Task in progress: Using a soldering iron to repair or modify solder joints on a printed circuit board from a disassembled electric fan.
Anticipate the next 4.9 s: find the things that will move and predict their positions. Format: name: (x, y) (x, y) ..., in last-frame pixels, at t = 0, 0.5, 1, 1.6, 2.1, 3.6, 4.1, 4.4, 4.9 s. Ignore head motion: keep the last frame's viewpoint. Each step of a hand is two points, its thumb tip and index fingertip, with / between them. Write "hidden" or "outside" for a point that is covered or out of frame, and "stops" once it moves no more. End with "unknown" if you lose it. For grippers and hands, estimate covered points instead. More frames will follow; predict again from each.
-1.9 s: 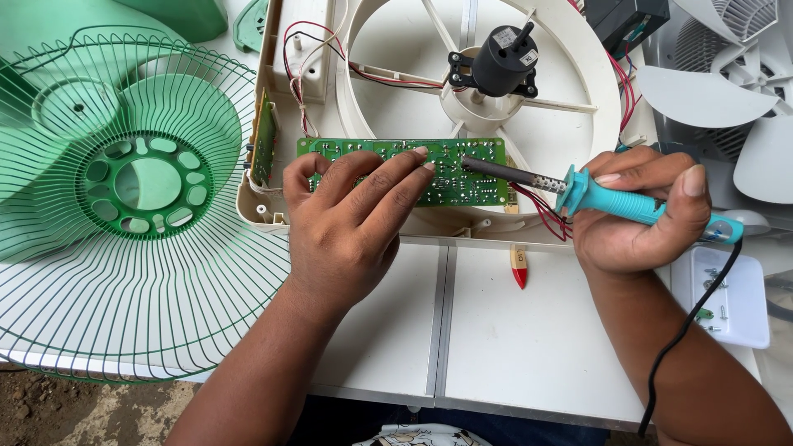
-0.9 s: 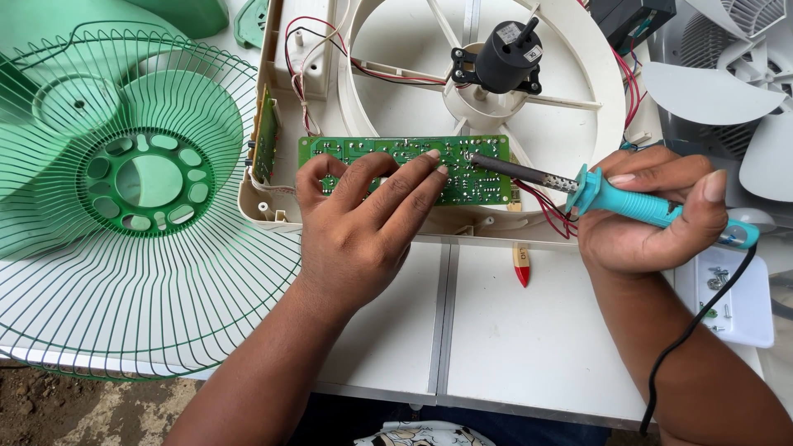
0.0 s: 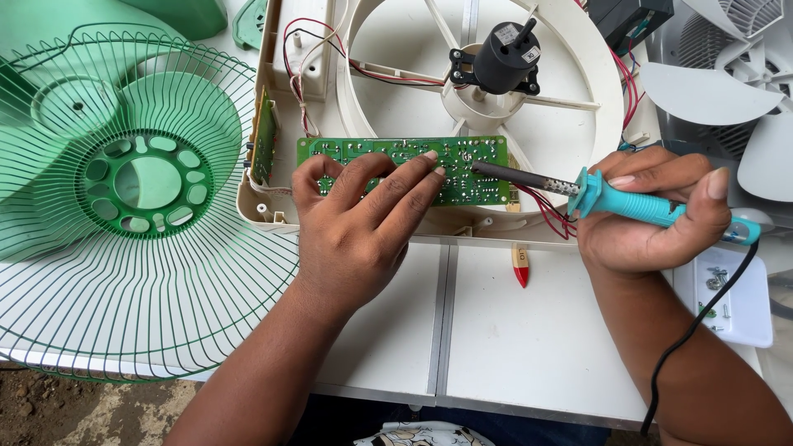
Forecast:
left hand: (410, 178)/(434, 170) (407, 179)/(434, 171) (397, 179)/(431, 156) (396, 178)/(431, 158) (401, 181)/(438, 170) (389, 178)/(433, 157) (396, 182)/(427, 156) (396, 180)/(430, 161) (388, 181)/(428, 163)

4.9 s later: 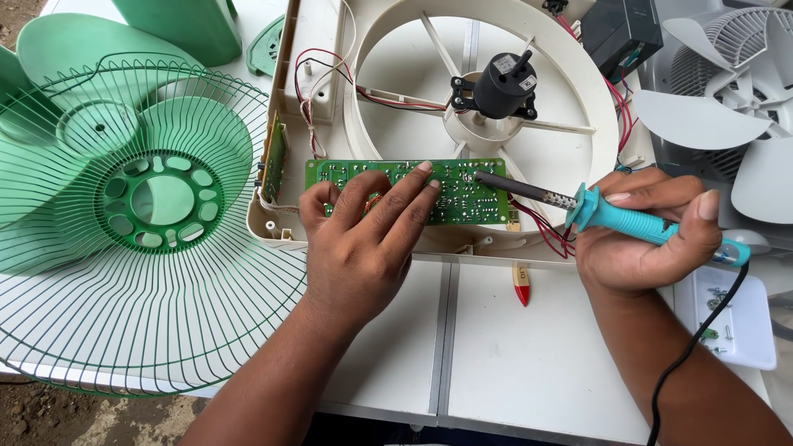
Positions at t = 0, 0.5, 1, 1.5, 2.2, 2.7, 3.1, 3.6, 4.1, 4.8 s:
turquoise soldering iron: (608, 216) (603, 220) (596, 219) (593, 219) (600, 221) (600, 222) (600, 222) (608, 218) stops
thin solder wire: hidden hidden hidden hidden hidden hidden hidden hidden (430, 144) (436, 174)
left hand: (392, 200)/(430, 183) (402, 203)/(433, 180) (399, 200)/(433, 183) (404, 195)/(433, 182) (397, 197)/(432, 184) (401, 199)/(434, 183) (413, 187)/(420, 150) (382, 193)/(403, 178) (409, 195)/(370, 160) (391, 178)/(396, 157)
right hand: (709, 202)/(627, 213) (704, 211)/(626, 217) (694, 208)/(618, 213) (679, 201)/(613, 214) (695, 211)/(623, 216) (692, 215)/(625, 219) (696, 214)/(626, 218) (710, 210)/(636, 215) (714, 212)/(637, 215) (715, 214)/(634, 219)

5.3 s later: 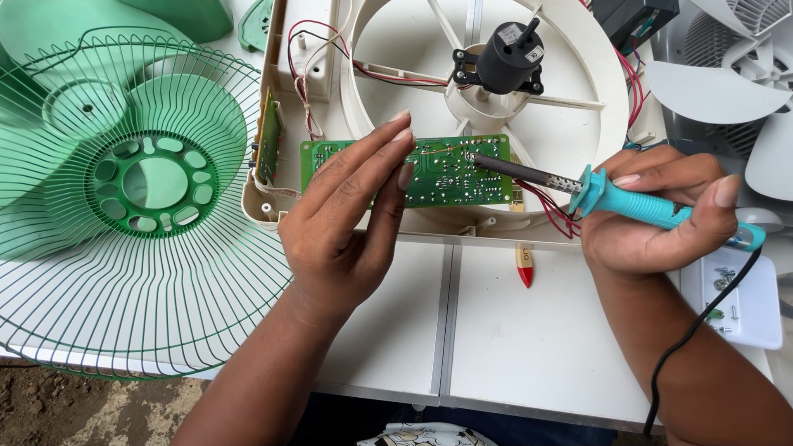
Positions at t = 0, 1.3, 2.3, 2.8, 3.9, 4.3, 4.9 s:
thin solder wire: (441, 150) (429, 158) (432, 172) (433, 175) hidden hidden hidden
left hand: (404, 169)/(409, 144) (385, 171)/(378, 148) (397, 181)/(400, 160) (406, 183)/(404, 164) (408, 184)/(407, 163) (408, 184)/(406, 160) (407, 178)/(407, 159)
right hand: (730, 190)/(640, 193) (742, 188)/(649, 187) (737, 186)/(647, 185) (732, 184)/(647, 185) (708, 203)/(632, 195) (711, 203)/(637, 192) (722, 195)/(645, 184)

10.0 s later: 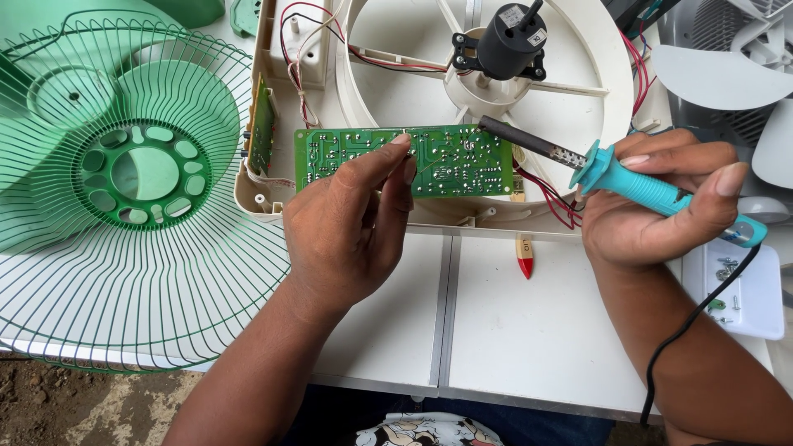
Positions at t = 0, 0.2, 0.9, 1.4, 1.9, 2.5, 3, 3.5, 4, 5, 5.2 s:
left hand: (402, 171)/(403, 149) (403, 172)/(403, 151) (415, 180)/(417, 157) stops
right hand: (733, 182)/(652, 173) (735, 180)/(648, 174) (735, 179)/(648, 173) (735, 180)/(648, 174) (731, 183)/(646, 179) (749, 195)/(654, 182) (745, 195)/(654, 181) (748, 192)/(651, 176) (734, 187)/(646, 177) (724, 185)/(646, 180) (721, 183)/(643, 181)

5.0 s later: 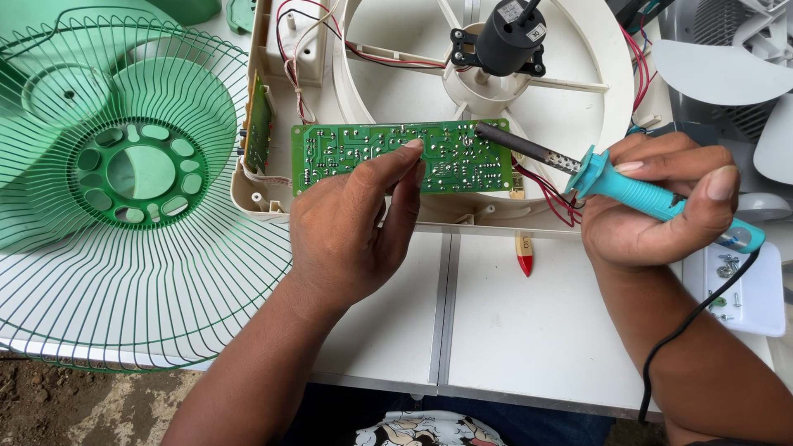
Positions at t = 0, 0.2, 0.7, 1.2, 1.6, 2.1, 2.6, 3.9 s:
left hand: (411, 171)/(412, 150) (412, 172)/(413, 151) (412, 173)/(413, 152) (409, 172)/(410, 152) (416, 173)/(419, 157) (417, 176)/(420, 157) stops
right hand: (724, 181)/(645, 177) (721, 180)/(643, 178) (720, 179)/(641, 179) (741, 185)/(653, 172) (741, 181)/(653, 175) (748, 180)/(657, 178) (747, 180)/(658, 179) (743, 173)/(654, 181)

